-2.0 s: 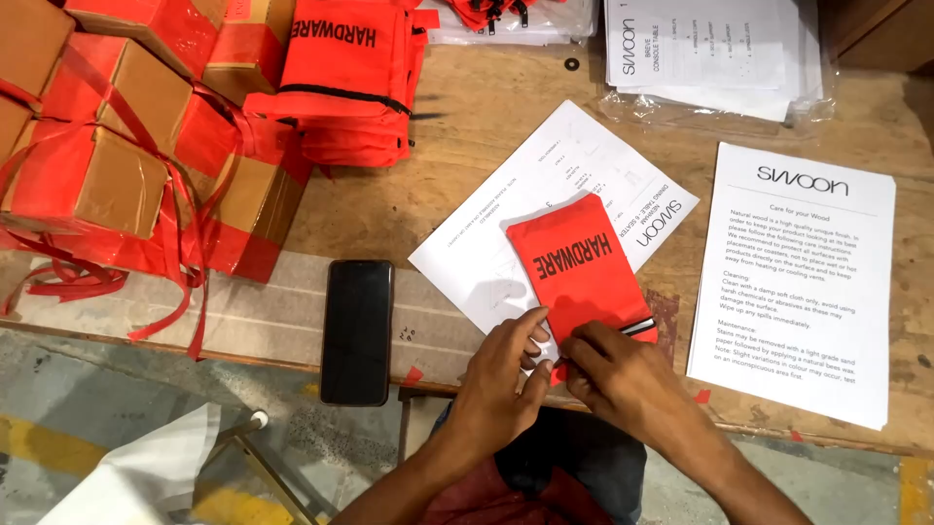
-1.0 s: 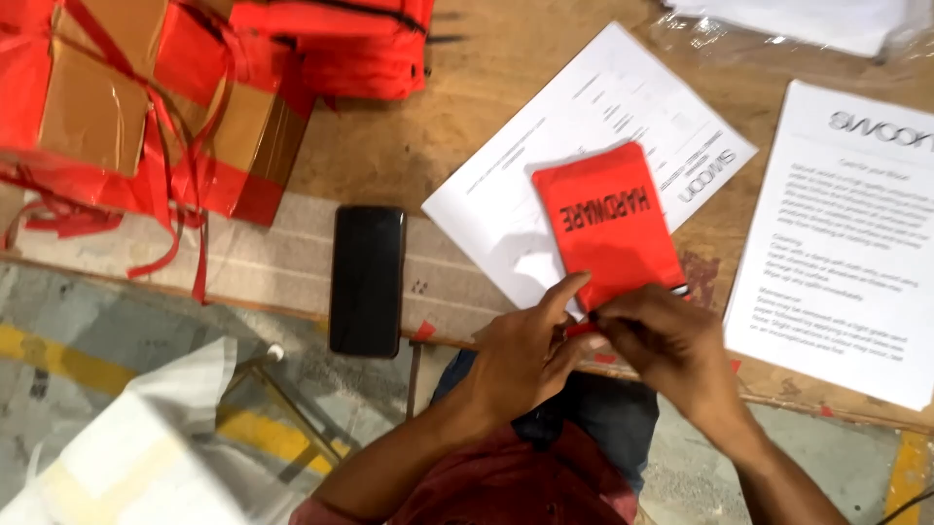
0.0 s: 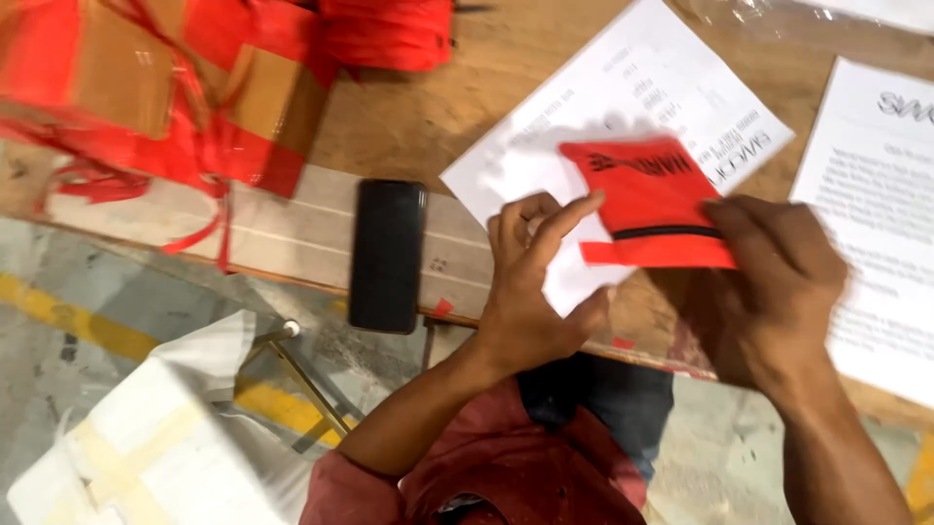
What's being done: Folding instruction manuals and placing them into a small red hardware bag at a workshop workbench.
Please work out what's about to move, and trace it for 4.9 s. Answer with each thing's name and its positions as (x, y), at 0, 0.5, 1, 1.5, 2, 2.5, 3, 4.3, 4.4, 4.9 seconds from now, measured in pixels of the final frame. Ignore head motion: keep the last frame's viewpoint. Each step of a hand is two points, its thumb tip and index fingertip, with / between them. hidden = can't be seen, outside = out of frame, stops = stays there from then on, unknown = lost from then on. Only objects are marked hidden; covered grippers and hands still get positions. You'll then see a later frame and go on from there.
red zippered HARDWARE bag: (649, 201) (673, 38) outside outside (652, 22) stops
white assembly instruction sheet: (606, 124) (606, 124) (606, 124) (612, 160) (636, 164) (637, 156) (630, 160) (624, 161) (647, 167) (706, 221)
white wood care sheet: (873, 219) (873, 219) (873, 219) (873, 219) (873, 219) (899, 252) (867, 277) (829, 257) (808, 267) (836, 290)
left hand: (606, 290)/(596, 199) (488, 101)/(507, 76) (555, 86)/(537, 8) (668, 264)/(673, 186) (658, 213)/(644, 210) (648, 194)/(637, 193) (645, 194)/(636, 195) (650, 194)/(664, 162) (674, 230)/(714, 216) (798, 307)/(801, 269)
right hand: (724, 270)/(718, 206) (764, 196)/(812, 147) (704, 244)/(707, 206) (761, 258)/(767, 242) (802, 294)/(818, 282) (761, 363)/(815, 301) (768, 388)/(784, 346) (824, 365)/(814, 345) (755, 366)/(742, 347) (831, 398)/(923, 390)

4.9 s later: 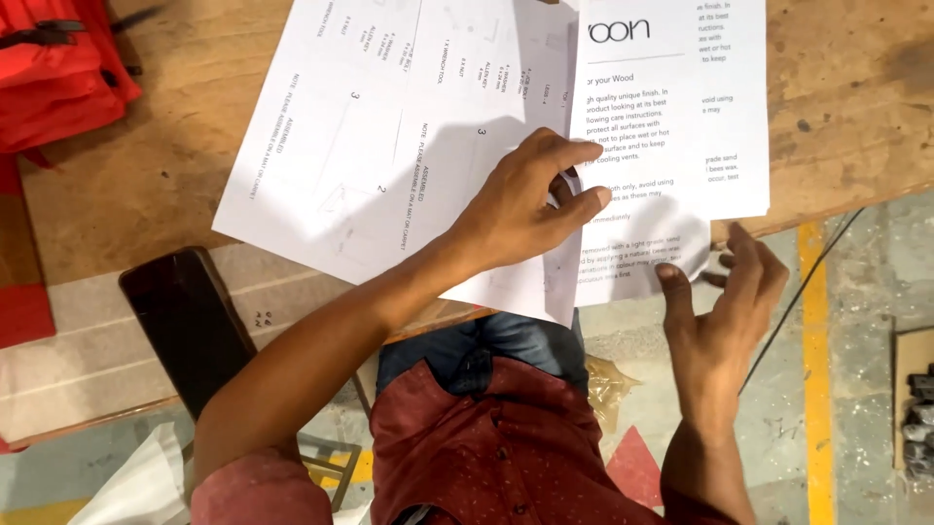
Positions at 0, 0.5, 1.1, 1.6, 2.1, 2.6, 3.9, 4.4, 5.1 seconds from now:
white assembly instruction sheet: (489, 146) (518, 142) (606, 172) (650, 119) (597, 120) (615, 141) (564, 51) (589, 61) (582, 41)
white wood care sheet: (642, 153) (648, 147) (719, 150) hidden hidden hidden hidden hidden hidden
left hand: (604, 195)/(596, 152) (609, 185)/(610, 139) (676, 191)/(679, 97) (532, 59)/(528, 23) (468, 87)/(419, 66) (407, 104)/(370, 115) (465, 82)/(267, 62) (425, 74)/(341, 31) (491, 163)/(501, 68)
right hand: (667, 264)/(731, 224) (705, 259)/(746, 230) (698, 265)/(695, 263) (824, 150)/(865, 114) (710, 63)/(767, 55) (754, 67)/(781, 53) (680, 76)/(720, 42) (709, 77)/(753, 66) (510, 153)/(536, 89)

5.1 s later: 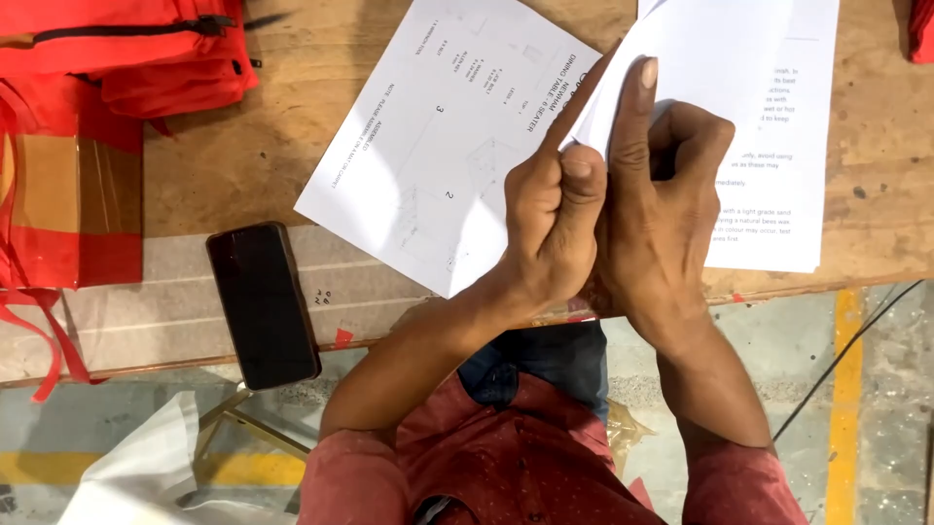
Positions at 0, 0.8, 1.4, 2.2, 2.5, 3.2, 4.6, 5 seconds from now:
white assembly instruction sheet: (693, 66) (642, 167) (634, 187) (557, 303) (537, 242) (695, 121) (682, 157) (680, 159)
left hand: (582, 165)/(602, 84) (543, 127)/(552, 80) (564, 102)/(572, 60) (587, 164)/(607, 160) (482, 102)/(505, 71) (592, 102)/(587, 92) (622, 160)/(619, 132) (612, 161)/(616, 141)
right hand: (593, 163)/(639, 104) (698, 143)/(802, 29) (747, 99)/(724, 141) (579, 218)/(587, 230) (635, 264)/(644, 282) (712, 187)/(716, 172) (795, 161)/(746, 146) (837, 131)/(803, 113)

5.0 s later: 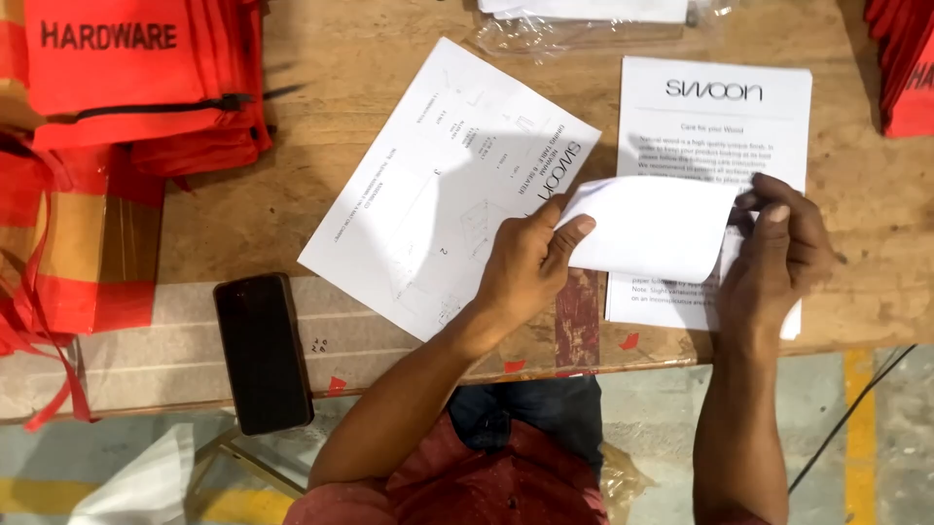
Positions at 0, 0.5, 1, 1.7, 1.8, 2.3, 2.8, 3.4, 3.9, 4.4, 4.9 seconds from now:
red zippered HARDWARE bag: (914, 80) (914, 80) (914, 80) (914, 80) (914, 80) (914, 80) outside (632, 90) (529, 249) (491, 183) (502, 173)
white assembly instruction sheet: (649, 226) (612, 250) (622, 236) (616, 238) (602, 253) (631, 195) (622, 189) (349, 110) (470, 148) (660, 237) (599, 264)
left hand: (589, 225)/(594, 207) (600, 235)/(593, 225) (591, 230)/(600, 229) (584, 229)/(574, 253) (580, 231)/(570, 248) (586, 240)/(583, 257) (578, 233)/(571, 252) (386, 182)/(407, 209) (448, 213)/(465, 226) (542, 246)/(521, 211) (541, 234)/(536, 227)
right hand: (781, 211)/(753, 192) (591, 209)/(588, 202) (640, 159)/(633, 163) (651, 144)/(647, 144) (601, 189)/(603, 151) (803, 63)/(819, 40) outside (719, 46)/(724, 52) (616, 159)/(585, 144) (689, 265)/(690, 249) (614, 293)/(603, 276)

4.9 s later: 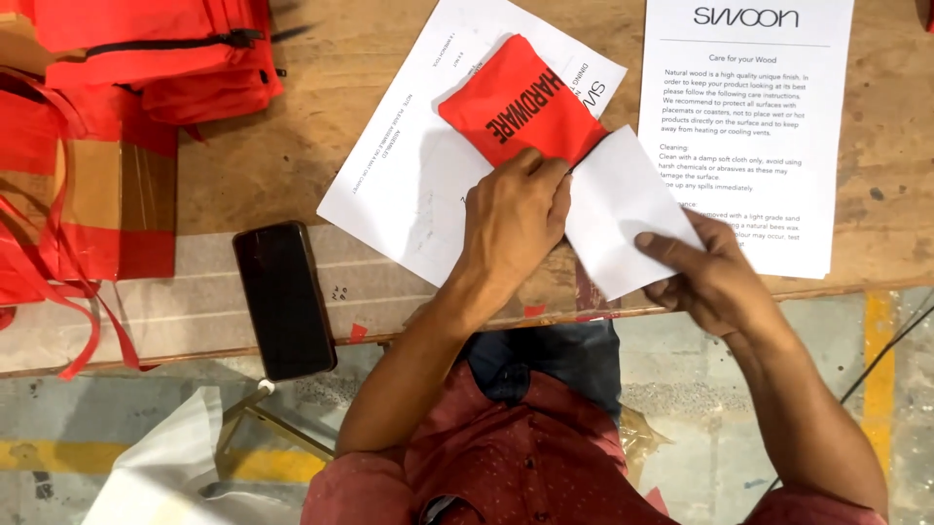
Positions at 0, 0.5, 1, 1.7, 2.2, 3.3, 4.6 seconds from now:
red zippered HARDWARE bag: (522, 114) (525, 106) (522, 99) (515, 98) (514, 96) (514, 107) (541, 140)
white assembly instruction sheet: (628, 211) (627, 212) (610, 235) (605, 225) (610, 221) (608, 233) (604, 231)
left hand: (566, 180)/(560, 173) (571, 172)/(563, 166) (609, 135)/(614, 120) (585, 150)/(598, 133) (568, 151)/(583, 111) (554, 175)/(571, 139) (531, 226)/(510, 168)
right hand: (645, 240)/(632, 224) (650, 186)/(651, 164) (623, 186)/(615, 156) (610, 150)/(621, 163) (602, 144)/(617, 165) (599, 157)/(608, 166) (632, 231)/(619, 230)

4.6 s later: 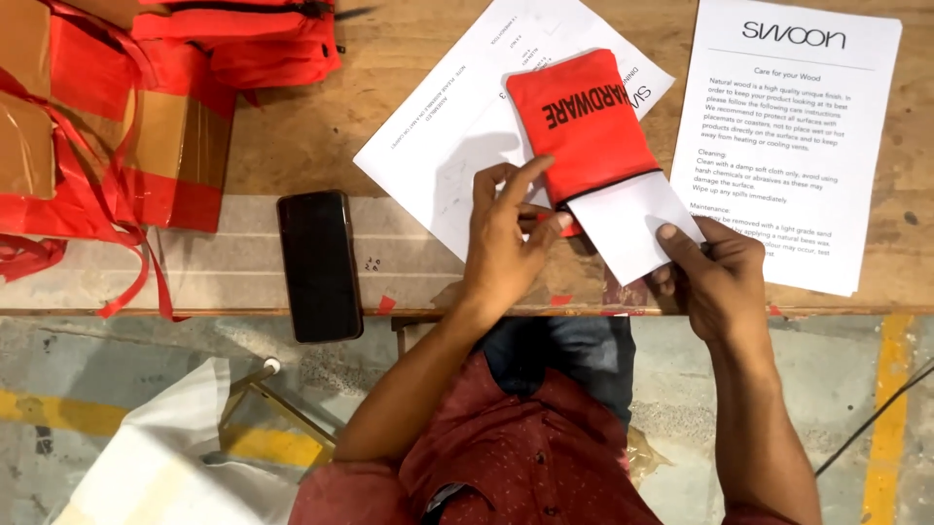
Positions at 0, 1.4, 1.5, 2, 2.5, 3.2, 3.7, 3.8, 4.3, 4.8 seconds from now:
red zippered HARDWARE bag: (581, 128) (583, 128) (584, 127) (582, 143) (569, 160) (576, 158) (569, 155) (571, 161) (548, 142) (518, 60)
white assembly instruction sheet: (635, 226) (648, 186) (642, 187) (633, 195) hidden hidden hidden hidden hidden hidden
left hand: (563, 216)/(547, 156) (599, 204)/(619, 164) (589, 210)/(614, 169) (595, 193)/(614, 164) (577, 208)/(604, 211) (507, 236)/(533, 208) (555, 249)/(558, 219) (555, 245)/(555, 225) (538, 203)/(545, 171) (447, 151)/(438, 108)
right hand: (665, 227)/(651, 226) (651, 194)/(648, 187) (637, 206)/(632, 190) (616, 214)/(616, 232) (633, 228)/(638, 211) (562, 268)/(548, 246) (575, 246)/(568, 230) (597, 243)/(592, 222) (605, 216)/(601, 148) (638, 107)/(663, 68)

